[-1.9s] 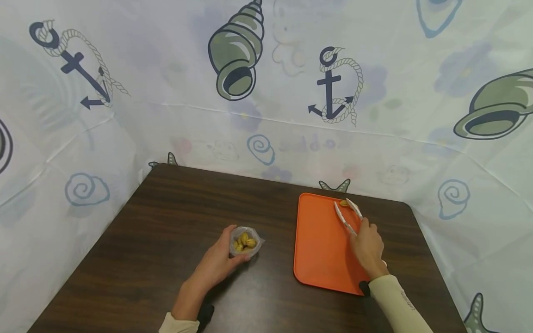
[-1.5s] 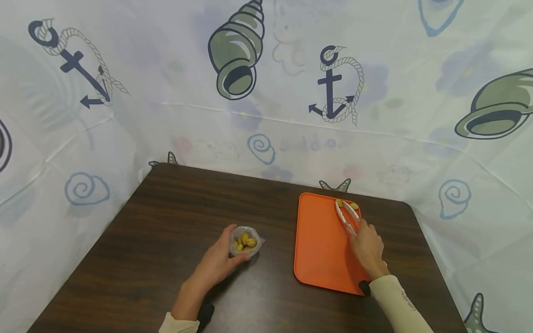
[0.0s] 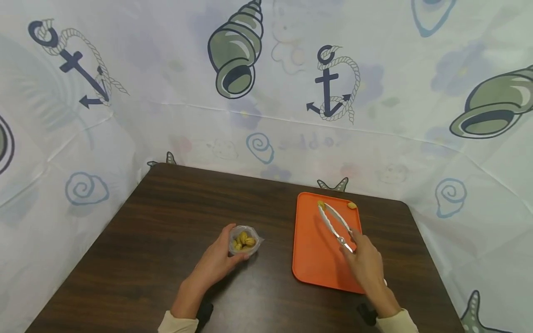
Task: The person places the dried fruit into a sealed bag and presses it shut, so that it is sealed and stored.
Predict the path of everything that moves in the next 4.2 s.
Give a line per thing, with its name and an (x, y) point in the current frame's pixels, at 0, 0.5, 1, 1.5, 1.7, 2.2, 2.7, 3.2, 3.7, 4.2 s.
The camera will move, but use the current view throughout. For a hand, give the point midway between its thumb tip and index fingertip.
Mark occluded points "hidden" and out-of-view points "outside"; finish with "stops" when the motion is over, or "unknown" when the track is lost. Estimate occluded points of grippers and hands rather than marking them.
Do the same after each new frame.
white and metal tongs: (349, 240) (344, 241) (339, 242) (333, 243) (331, 244) (320, 246) (310, 251) (298, 258) (289, 261) (295, 256)
yellow dried fruit piece: (321, 203) (314, 204) (307, 203) (298, 205) (294, 206) (284, 209) (270, 217) (258, 226) (250, 234) hidden
right hand: (336, 238) (331, 237) (326, 238) (320, 241) (317, 242) (310, 246) (299, 252) (288, 258) (281, 261) (286, 254)

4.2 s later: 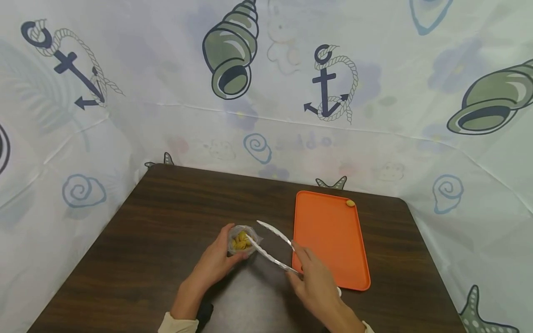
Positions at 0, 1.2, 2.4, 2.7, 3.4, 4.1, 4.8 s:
white and metal tongs: (291, 258) (329, 245) (354, 241) (357, 238) (370, 234) (369, 231) (368, 238)
yellow dried fruit piece: (351, 203) (351, 203) (351, 203) (351, 203) (351, 203) (350, 203) (346, 214)
right hand: (282, 257) (316, 242) (344, 238) (349, 236) (362, 230) (362, 227) (360, 234)

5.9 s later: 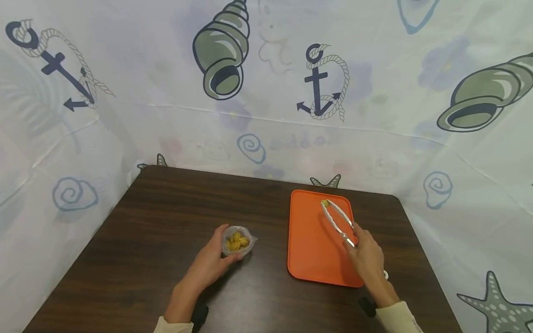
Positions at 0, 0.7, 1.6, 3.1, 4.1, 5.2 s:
white and metal tongs: (351, 236) (347, 237) (335, 240) (307, 253) (289, 261) (303, 260)
yellow dried fruit piece: (325, 203) (316, 203) (302, 205) (269, 222) (249, 235) hidden
right hand: (340, 231) (334, 234) (322, 237) (295, 251) (279, 260) (291, 257)

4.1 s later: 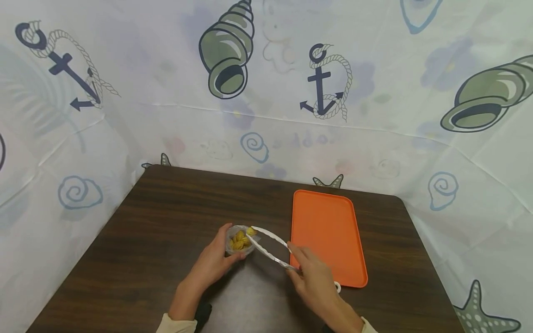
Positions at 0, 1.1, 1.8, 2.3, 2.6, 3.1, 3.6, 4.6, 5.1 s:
white and metal tongs: (291, 258) (305, 258) (328, 255) (343, 250) (349, 250) (360, 251) (372, 253) (394, 258) (389, 258)
right hand: (281, 257) (292, 254) (316, 251) (331, 247) (336, 247) (351, 247) (363, 251) (383, 257) (380, 262)

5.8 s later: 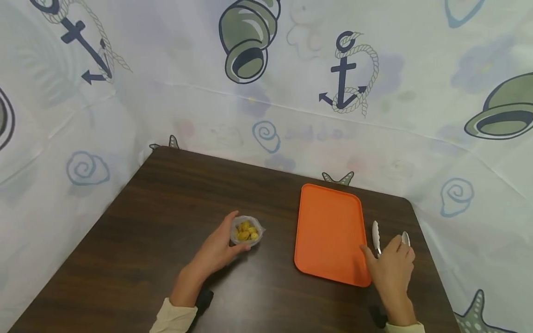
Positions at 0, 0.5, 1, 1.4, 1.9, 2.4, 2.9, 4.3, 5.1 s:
clear zip bag of dried fruit: (247, 231) (247, 231) (250, 235) (258, 236) (259, 238) (260, 243) (260, 238) (264, 237) (265, 238)
left hand: (237, 228) (231, 223) (234, 227) (243, 228) (244, 230) (238, 233) (242, 225) (247, 223) (247, 219)
right hand: (372, 242) (309, 227) (265, 235) (262, 238) (263, 236) (267, 242) (266, 235) (275, 231) (275, 227)

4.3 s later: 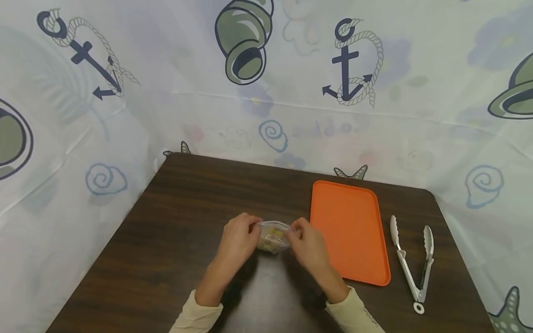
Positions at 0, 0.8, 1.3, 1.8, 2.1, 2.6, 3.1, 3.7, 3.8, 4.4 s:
clear zip bag of dried fruit: (273, 237) (273, 238) (276, 241) (283, 231) (274, 235) (269, 233) (278, 224) (274, 211) (277, 214) (271, 211)
left hand: (253, 223) (253, 220) (254, 217) (262, 218) (255, 213) (249, 213) (256, 202) (244, 182) (251, 185) (252, 189)
right hand: (282, 231) (281, 227) (283, 221) (292, 209) (292, 215) (289, 228) (282, 228) (284, 241) (286, 247) (292, 206)

